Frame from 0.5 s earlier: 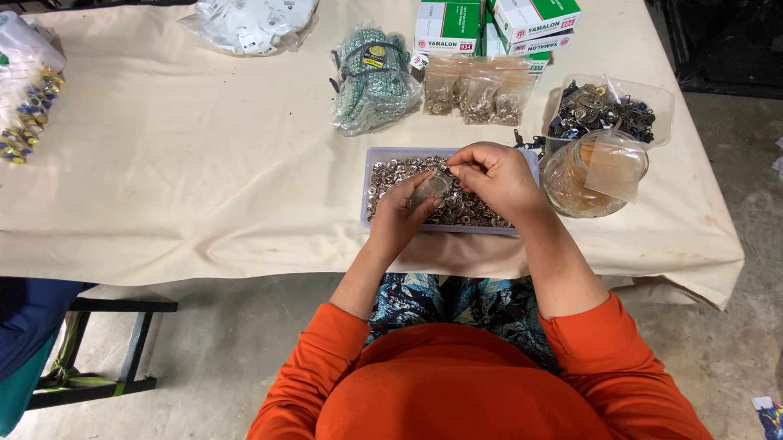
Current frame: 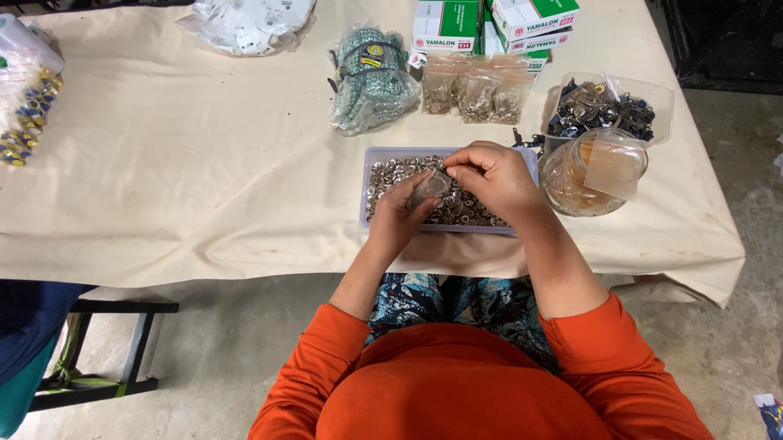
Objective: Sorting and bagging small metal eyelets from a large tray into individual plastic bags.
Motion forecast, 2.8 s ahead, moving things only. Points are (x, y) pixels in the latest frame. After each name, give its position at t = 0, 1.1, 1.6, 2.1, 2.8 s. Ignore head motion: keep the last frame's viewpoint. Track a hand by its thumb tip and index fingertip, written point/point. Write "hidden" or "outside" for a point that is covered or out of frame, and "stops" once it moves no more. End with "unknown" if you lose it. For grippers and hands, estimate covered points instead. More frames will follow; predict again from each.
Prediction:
small metal eyelet: hidden hidden (459, 167) (436, 169) hidden
right hand: (454, 166)/(446, 163) (460, 190)/(450, 185) (465, 169)/(459, 164) (444, 169)/(436, 162) (467, 182)/(456, 175)

